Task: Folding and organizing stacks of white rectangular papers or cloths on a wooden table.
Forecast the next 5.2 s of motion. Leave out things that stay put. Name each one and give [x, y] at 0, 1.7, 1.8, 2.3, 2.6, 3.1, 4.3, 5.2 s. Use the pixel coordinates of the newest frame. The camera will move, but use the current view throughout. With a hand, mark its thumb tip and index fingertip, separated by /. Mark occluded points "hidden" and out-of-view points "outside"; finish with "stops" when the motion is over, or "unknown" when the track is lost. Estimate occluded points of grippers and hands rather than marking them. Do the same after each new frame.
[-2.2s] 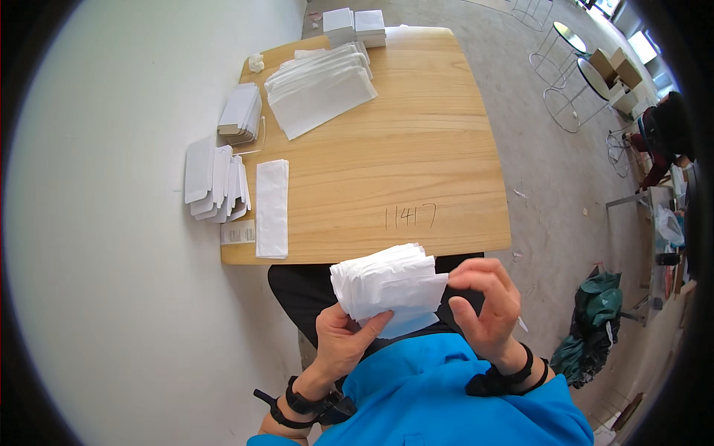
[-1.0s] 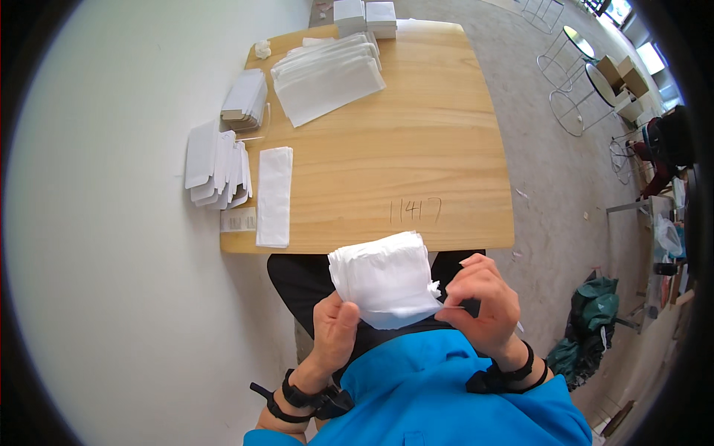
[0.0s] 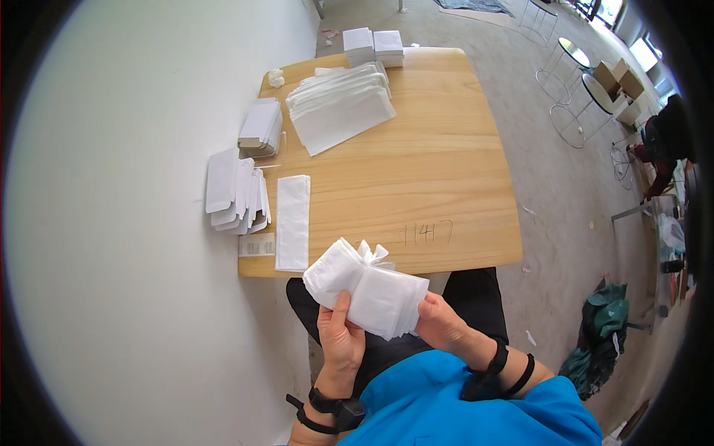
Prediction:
thick bundle of white paper bags: [366, 290] [253, 331] [254, 330] [251, 310] [311, 303] [365, 308] [385, 303] [372, 307]
thin stack of white paper bags: hidden [339, 229] [339, 228] [323, 217] stops
left hand: [344, 292]/[341, 277] [241, 348]/[241, 344] [243, 346]/[243, 342] [255, 325]/[249, 314] [326, 330]/[317, 314] [380, 333]/[371, 311] [390, 329]/[386, 309] [326, 335]/[369, 306]
right hand: [421, 297]/[391, 287] [337, 188]/[334, 186] [335, 186]/[333, 184] [344, 217]/[337, 209] [348, 282]/[338, 271] [402, 312]/[407, 292] [433, 342]/[442, 330] [426, 351]/[432, 343]

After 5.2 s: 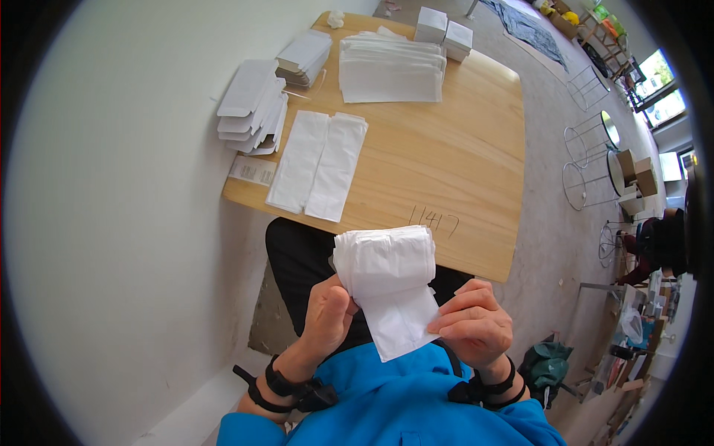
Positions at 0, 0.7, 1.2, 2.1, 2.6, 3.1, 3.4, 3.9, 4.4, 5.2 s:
left hand: [327, 290]/[373, 272] [376, 302]/[379, 280] [332, 284]/[370, 268] [368, 293]/[370, 276] [378, 302]/[377, 279] [380, 299]/[379, 274] [383, 300]/[380, 273] [376, 302]/[375, 277] [328, 276]/[372, 264] [387, 307]/[384, 276]
right hand: [429, 336]/[442, 329] [427, 303]/[439, 294] [423, 335]/[426, 330] [420, 340]/[430, 328] [426, 296]/[441, 281] [426, 287]/[445, 269] [419, 313]/[435, 300] [412, 327]/[431, 317] [423, 336]/[434, 326] [424, 290]/[439, 268]

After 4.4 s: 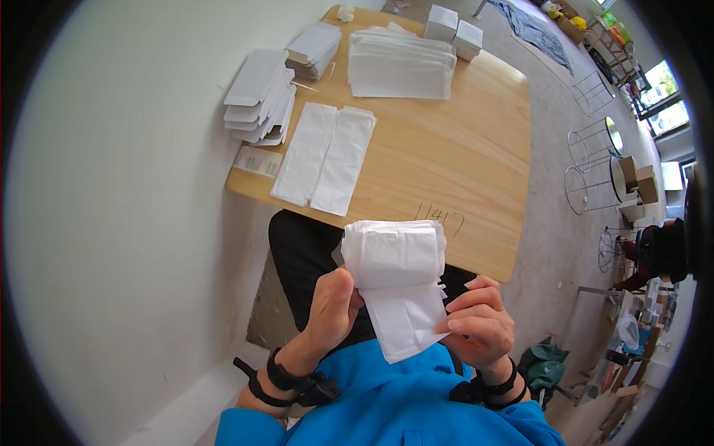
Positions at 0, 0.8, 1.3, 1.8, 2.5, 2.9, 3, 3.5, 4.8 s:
left hand: [337, 270]/[381, 259] [395, 303]/[393, 272] [352, 284]/[384, 267] [393, 299]/[393, 274] [390, 299]/[392, 273] [328, 280]/[376, 264] [350, 278]/[380, 265] [389, 298]/[392, 273] [390, 298]/[393, 272]
right hand: [431, 333]/[444, 323] [433, 286]/[449, 264] [432, 331]/[436, 323] [432, 283]/[450, 262] [430, 287]/[442, 279] [427, 328]/[429, 323] [423, 332]/[428, 323] [435, 275]/[451, 256] [427, 295]/[449, 276]

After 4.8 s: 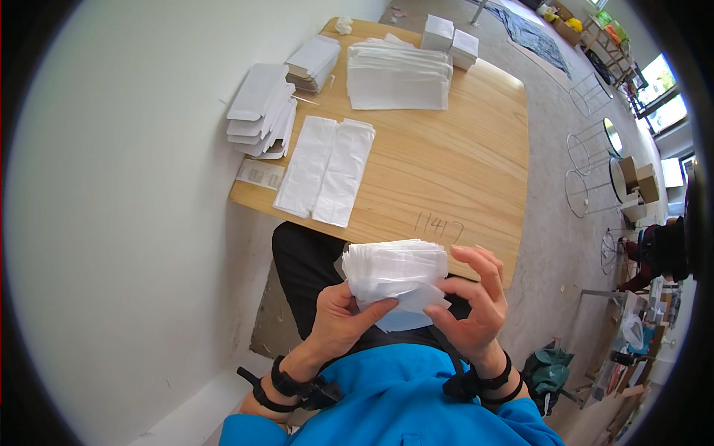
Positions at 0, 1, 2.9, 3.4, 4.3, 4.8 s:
thick bundle of white paper bags: [395, 279] [393, 279] [398, 278] [402, 288] [404, 289] [406, 309]
left hand: [390, 305]/[393, 281] [379, 292]/[387, 279] [350, 272]/[381, 291] [359, 268]/[393, 279] [365, 274]/[399, 288] [374, 276]/[409, 294]
right hand: [426, 302]/[447, 283] [423, 337]/[448, 309] [417, 309]/[416, 308] [420, 300]/[430, 281] [420, 325]/[415, 321] [422, 307]/[426, 292]

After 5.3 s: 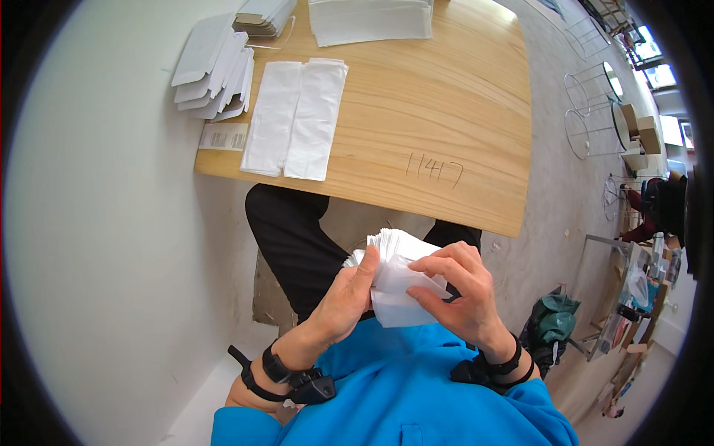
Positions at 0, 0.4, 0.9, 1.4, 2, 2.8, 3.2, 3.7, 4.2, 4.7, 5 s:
thick bundle of white paper bags: [402, 274] [399, 273] [400, 273] [402, 271] [403, 268] [404, 273] [411, 264] [409, 268] [412, 277] [417, 279] [424, 278]
left hand: [366, 248]/[404, 261] [365, 251]/[402, 261] [369, 251]/[405, 276] [370, 250]/[407, 265] [368, 250]/[403, 258] [363, 246]/[400, 260] [396, 274]/[406, 268] [403, 292]/[405, 266] [403, 297]/[406, 274] [412, 293]/[413, 276] [381, 271]/[405, 264]
right hand: [415, 292]/[422, 274] [410, 299]/[419, 294] [410, 293]/[413, 267] [406, 300]/[413, 286] [411, 306]/[411, 300] [422, 291]/[424, 262] [423, 313]/[424, 304] [440, 275]/[454, 262] [445, 295]/[466, 285] [455, 288]/[462, 272] [457, 300]/[469, 295]

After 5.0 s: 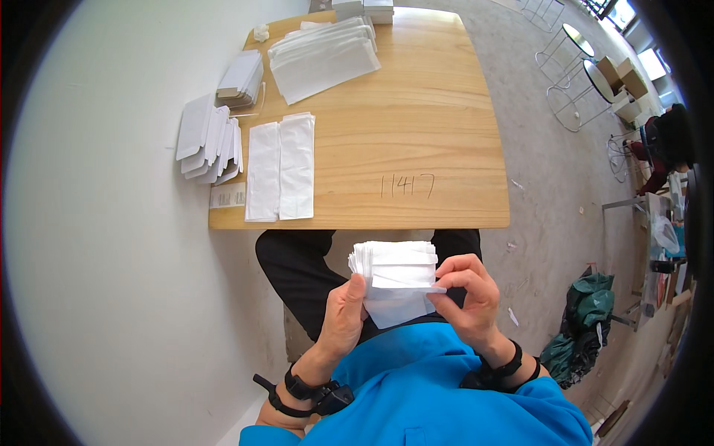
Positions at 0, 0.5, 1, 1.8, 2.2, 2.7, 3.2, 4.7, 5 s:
thick bundle of white paper bags: [395, 278] [403, 276] [403, 274] [401, 279] [401, 278] [402, 276] [386, 273] [341, 248] [337, 257]
left hand: [352, 277]/[384, 271] [354, 267]/[397, 272] [364, 267]/[398, 270] [398, 289]/[402, 278] [362, 272]/[389, 274] [360, 266]/[395, 271] [381, 279]/[385, 267] [348, 260]/[351, 250] [343, 260]/[348, 251]
right hand: [432, 293]/[440, 284] [437, 297]/[446, 280] [425, 322]/[426, 311] [437, 270]/[440, 264] [433, 286]/[435, 272] [426, 316]/[426, 305] [407, 324]/[385, 292] [357, 283]/[334, 269] [361, 261]/[331, 245]

